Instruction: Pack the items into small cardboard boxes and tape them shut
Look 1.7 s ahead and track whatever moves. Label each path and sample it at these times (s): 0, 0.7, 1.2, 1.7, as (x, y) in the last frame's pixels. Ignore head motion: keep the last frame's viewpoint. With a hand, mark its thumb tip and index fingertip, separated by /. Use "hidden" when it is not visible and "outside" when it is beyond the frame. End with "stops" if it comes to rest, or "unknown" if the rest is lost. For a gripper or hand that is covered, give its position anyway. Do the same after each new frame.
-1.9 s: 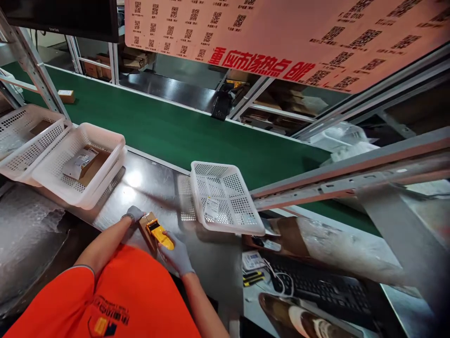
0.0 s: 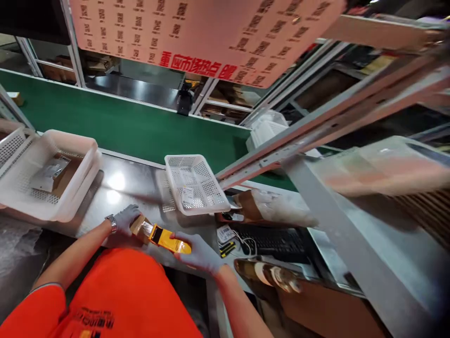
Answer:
small cardboard box: (140, 228) (132, 236) (137, 228) (135, 219)
yellow tape dispenser: (167, 240) (138, 230) (155, 233) (178, 230)
left hand: (133, 238)/(141, 222) (125, 232)/(131, 221) (125, 233)/(132, 219) (126, 231)/(129, 212)
right hand: (172, 255)/(165, 239) (143, 240)/(138, 229) (156, 238)/(152, 234) (177, 239)/(177, 228)

